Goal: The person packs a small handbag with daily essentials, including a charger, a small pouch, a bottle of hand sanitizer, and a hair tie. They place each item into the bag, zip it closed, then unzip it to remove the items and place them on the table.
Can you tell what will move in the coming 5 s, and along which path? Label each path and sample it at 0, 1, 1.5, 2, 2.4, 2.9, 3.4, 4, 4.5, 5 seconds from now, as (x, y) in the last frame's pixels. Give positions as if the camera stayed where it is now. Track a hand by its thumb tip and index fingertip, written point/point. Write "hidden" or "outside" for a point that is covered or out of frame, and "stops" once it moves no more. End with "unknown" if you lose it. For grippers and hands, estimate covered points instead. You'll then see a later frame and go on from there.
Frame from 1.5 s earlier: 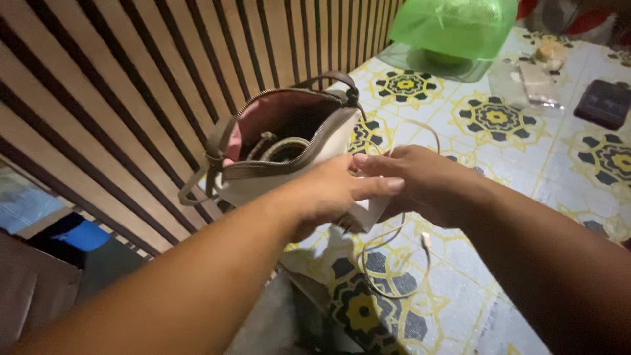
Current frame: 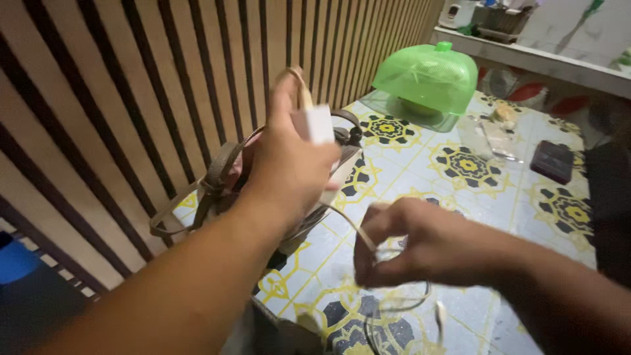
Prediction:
cream handbag with brown trim: (246, 182) (246, 182) (246, 182) (246, 182) (246, 182) (246, 182) (246, 182) (246, 182) (310, 227) (302, 221)
white charger with cable: (317, 128) (323, 149) (372, 213) (328, 173) (321, 149) (336, 206) (339, 222) (363, 244) (354, 258) (370, 219)
left hand: (335, 151)/(298, 76) (333, 117)/(328, 116) (379, 153)/(404, 184) (324, 127)/(350, 141) (311, 118)/(335, 129) (337, 163)/(363, 182) (355, 187)/(372, 206) (353, 197)/(343, 219) (350, 199)/(317, 220) (272, 204)/(305, 165)
right hand: (377, 282)/(375, 277) (349, 277)/(340, 262) (399, 153)/(389, 166) (388, 160)/(380, 162) (347, 243)/(347, 242) (365, 151)/(367, 158) (375, 170)/(373, 174) (392, 201)/(345, 218) (350, 231)/(328, 218) (358, 195)/(353, 182)

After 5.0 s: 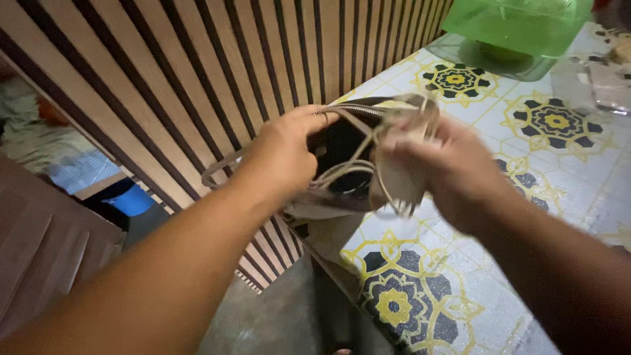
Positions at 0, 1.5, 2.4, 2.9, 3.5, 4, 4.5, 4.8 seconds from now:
cream handbag with brown trim: (335, 168) (351, 192) (344, 187) (341, 187) (347, 174) (345, 174) (345, 169) (342, 167)
white charger with cable: (399, 168) (360, 171) (338, 164) (339, 166) (305, 126) stops
left hand: (307, 150)/(340, 112) (331, 174)/(345, 159) (303, 143)/(298, 129) (302, 142)/(311, 140) (283, 136)/(296, 132) (413, 134)/(401, 127) (421, 142)/(398, 141) (420, 144)/(407, 146)
right hand: (388, 142)/(388, 131) (371, 169)/(369, 150) (362, 156)/(362, 149) (361, 176)/(367, 169) (424, 129)/(419, 126) (431, 134)/(426, 123) (442, 119)/(443, 113) (449, 119)/(447, 107)

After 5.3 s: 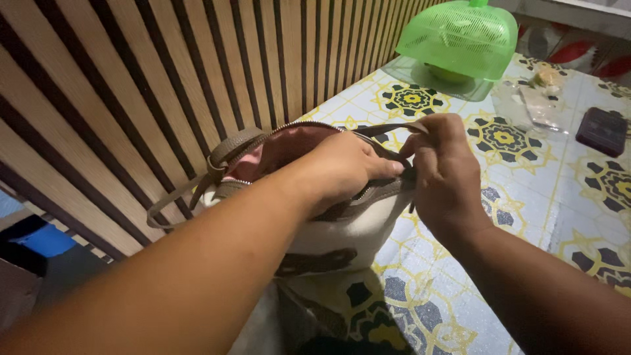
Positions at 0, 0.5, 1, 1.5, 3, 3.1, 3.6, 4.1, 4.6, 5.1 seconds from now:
cream handbag with brown trim: (330, 217) (333, 212) (325, 199) (322, 214) (322, 205) (322, 205) (321, 208) (309, 218) (320, 194) (317, 201)
left hand: (396, 171)/(385, 180) (370, 154)/(344, 149) (241, 139)/(224, 134) (268, 147)/(268, 151) (214, 136)/(211, 143) (214, 136)/(211, 142) (232, 153)/(237, 159) (225, 133)/(236, 150) (210, 120)/(227, 130) (243, 119)/(233, 90)
right hand: (419, 137)/(420, 127) (426, 135)/(420, 122) (447, 124)/(443, 110) (381, 158)/(376, 148) (442, 153)/(438, 158) (442, 152)/(437, 158) (450, 128)/(479, 89) (244, 175)/(249, 158) (405, 141)/(405, 127) (366, 176)/(349, 163)

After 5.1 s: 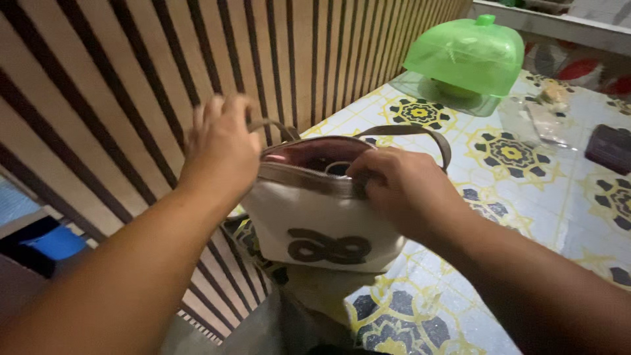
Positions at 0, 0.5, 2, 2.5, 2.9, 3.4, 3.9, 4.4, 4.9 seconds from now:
cream handbag with brown trim: (325, 207) (335, 209) (355, 217) (333, 199) (333, 199) (333, 199) (315, 214) (309, 214) (312, 221)
white charger with cable: (337, 168) (342, 167) (540, 111) (521, 224) (485, 248) (460, 233) (421, 268) stops
left hand: (257, 128)/(248, 101) (326, 177)/(301, 192) (377, 170)/(363, 159) (554, 213)/(546, 219) (455, 225)/(437, 212) (461, 260)/(456, 242) (272, 181)/(288, 180) (271, 195)/(297, 153) (277, 181)/(302, 160)
right hand: (374, 184)/(357, 171) (372, 177)/(371, 144) outside/(610, 126) (598, 222)/(572, 222) (544, 252)/(528, 256) (518, 210)/(510, 184) (346, 174)/(335, 163) (320, 219)/(328, 214) (361, 148)/(355, 128)

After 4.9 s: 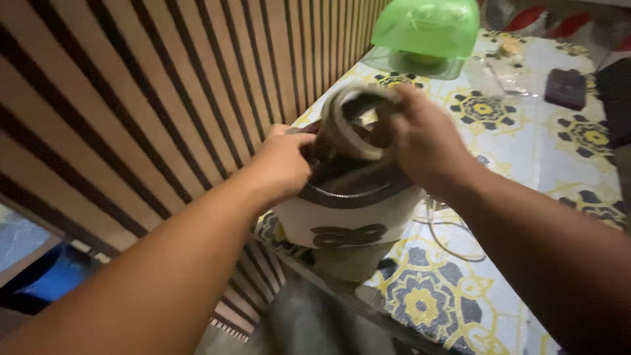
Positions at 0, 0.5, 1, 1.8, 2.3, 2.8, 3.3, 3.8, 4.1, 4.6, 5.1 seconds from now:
cream handbag with brown trim: (345, 197) (353, 183) (355, 184) (339, 190) (337, 202) (326, 205) (323, 191) (349, 194) (358, 192) (368, 190) (335, 196)
rolled olive strap: (360, 120) (567, 89) (468, 141) (450, 141) (435, 142) stops
black quilted pouch: hidden hidden hidden hidden (340, 167) (328, 155) (331, 145) (464, 63) (465, 168) (465, 190) (465, 190)
left hand: (305, 166)/(323, 141) (309, 150)/(322, 138) (306, 157)/(323, 145) (329, 164)/(325, 151) (325, 176)/(328, 164) (339, 171)/(333, 150) (319, 110)/(330, 119) (317, 126)/(322, 136) (316, 168)/(328, 160) (309, 156)/(324, 147) (298, 172)/(319, 153)
right hand: (386, 118)/(375, 100) (603, 96)/(582, 80) (500, 136)/(478, 140) (378, 166)/(366, 156) (372, 185)/(359, 153) (351, 187)/(346, 154) (358, 172)/(363, 154) (488, 79)/(478, 77) (474, 158)/(470, 166) (466, 116)/(491, 113) (366, 193)/(360, 191)

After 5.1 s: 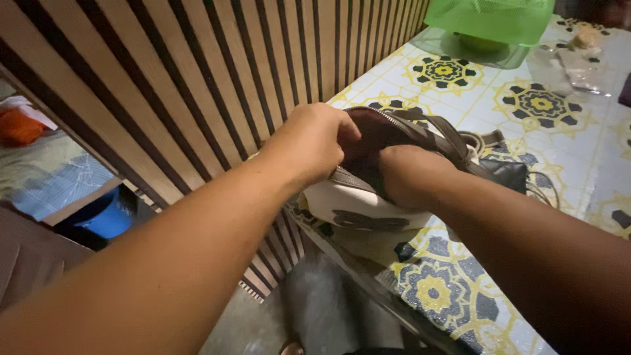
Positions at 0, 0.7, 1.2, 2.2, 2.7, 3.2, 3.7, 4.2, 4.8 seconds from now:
cream handbag with brown trim: (365, 177) (362, 177) (372, 169) (364, 158) (368, 164) (354, 158) (362, 164) (368, 156) (363, 157)
green sanitizer bottle with blue cap: hidden hidden (436, 87) (415, 95) (404, 99) stops
small pink bottle: hidden hidden hidden hidden hidden hidden (353, 120) (465, 97) hidden
left hand: (332, 148)/(355, 133) (334, 145)/(359, 124) (329, 126)/(349, 97) (316, 142)/(331, 138) (317, 138)/(339, 120) (328, 166)/(346, 125) (335, 147)/(335, 116) (312, 141)/(338, 109) (322, 167)/(343, 178)
right hand: (396, 182)/(390, 179) (386, 185)/(377, 149) (488, 60)/(495, 56) (404, 106)/(394, 92) (369, 150)/(358, 149) (351, 168)/(345, 167) (372, 129)/(354, 106) (492, 99)/(499, 93) (397, 134)/(395, 104)

